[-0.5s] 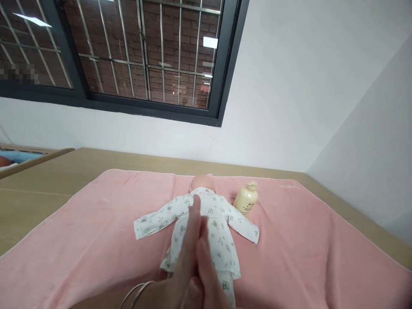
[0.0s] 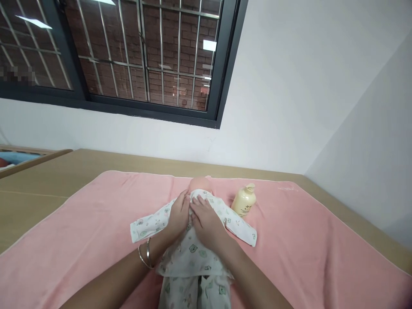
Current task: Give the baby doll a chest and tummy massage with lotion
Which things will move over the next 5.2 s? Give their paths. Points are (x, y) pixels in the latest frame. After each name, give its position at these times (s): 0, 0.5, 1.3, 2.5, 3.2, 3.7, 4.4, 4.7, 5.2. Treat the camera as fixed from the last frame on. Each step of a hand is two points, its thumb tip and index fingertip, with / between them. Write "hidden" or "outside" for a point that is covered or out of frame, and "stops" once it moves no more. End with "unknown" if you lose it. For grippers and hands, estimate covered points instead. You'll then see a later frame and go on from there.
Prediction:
left hand: (188, 195)/(191, 190) (188, 199)/(192, 195) (187, 200)/(193, 195) (193, 204)/(195, 199) (193, 202)/(193, 199) (195, 205)/(193, 200) (194, 204)/(195, 202) stops
right hand: (193, 214)/(187, 202) (199, 212)/(206, 199) (197, 212)/(190, 202) (199, 215)/(201, 203) (201, 212)/(200, 204) (205, 206)/(207, 198) (201, 205)/(205, 195) (201, 205)/(205, 195) (200, 211)/(200, 200)

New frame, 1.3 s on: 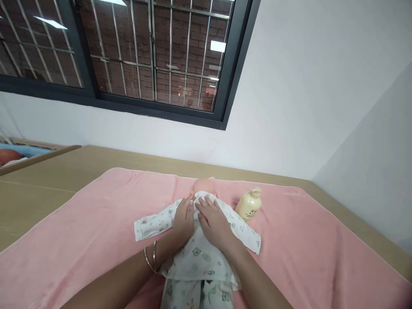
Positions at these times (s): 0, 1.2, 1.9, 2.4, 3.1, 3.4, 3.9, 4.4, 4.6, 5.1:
left hand: (191, 201)/(196, 196) (197, 205)/(199, 200) (197, 204)/(197, 200) (199, 206)/(197, 200) (197, 205)/(199, 203) (198, 205)/(198, 202) (198, 202)/(199, 204) (200, 214)/(202, 207) (197, 204)/(198, 209) (199, 213)/(200, 209)
right hand: (201, 214)/(194, 202) (202, 217)/(204, 205) (205, 214)/(204, 206) (208, 208)/(210, 200) (205, 206)/(209, 196) (205, 207)/(208, 197) (204, 212)/(204, 201) (207, 207)/(207, 200) (206, 212)/(201, 213) (207, 206)/(207, 199)

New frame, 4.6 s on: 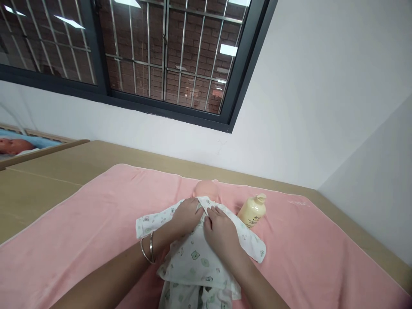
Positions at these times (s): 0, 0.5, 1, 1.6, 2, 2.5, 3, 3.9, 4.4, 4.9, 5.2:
left hand: (199, 206)/(200, 211) (201, 216)/(202, 211) (200, 206)/(201, 207) (200, 206)/(201, 205) (199, 210)/(198, 205) (198, 205)/(196, 210) (201, 214)/(202, 214) (199, 206)/(199, 200) (201, 209)/(202, 201) (201, 214)/(201, 203) (201, 207)/(201, 206)
right hand: (209, 215)/(203, 216) (209, 209)/(210, 202) (208, 211)/(207, 202) (207, 209)/(210, 199) (206, 211)/(210, 198) (203, 219)/(202, 206) (209, 211)/(211, 200) (208, 217)/(208, 206) (207, 211)/(213, 201) (208, 212)/(212, 199) (206, 216)/(210, 204)

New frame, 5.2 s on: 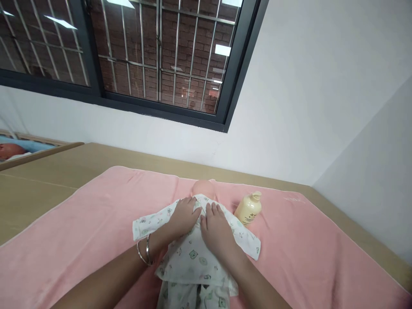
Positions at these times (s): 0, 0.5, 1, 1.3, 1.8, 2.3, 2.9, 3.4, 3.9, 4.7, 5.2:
left hand: (198, 207)/(198, 206) (199, 210)/(201, 203) (202, 219)/(201, 205) (195, 206)/(197, 208) (197, 205)/(198, 199) (199, 211)/(201, 202) (200, 213)/(202, 205) (202, 218)/(202, 205) (197, 206)/(198, 200) stops
right hand: (203, 215)/(207, 204) (207, 209)/(209, 200) (210, 207)/(209, 201) (199, 221)/(200, 206) (203, 210)/(209, 198) (206, 210)/(208, 200) (211, 207)/(213, 200) (211, 204)/(212, 196) (208, 209)/(208, 199) (206, 210)/(205, 195) (208, 210)/(202, 199)

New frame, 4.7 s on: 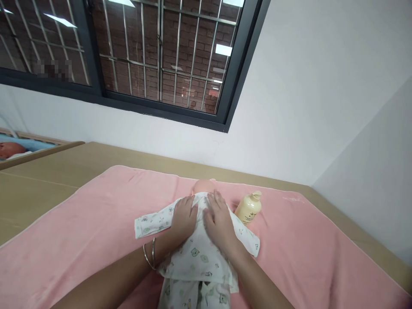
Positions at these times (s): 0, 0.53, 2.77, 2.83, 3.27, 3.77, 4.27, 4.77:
left hand: (194, 204)/(196, 198) (196, 205)/(197, 199) (193, 213)/(212, 197) (195, 218)/(208, 197) unknown
right hand: (207, 209)/(206, 195) (208, 209)/(203, 199) (176, 280)/(177, 266) unknown

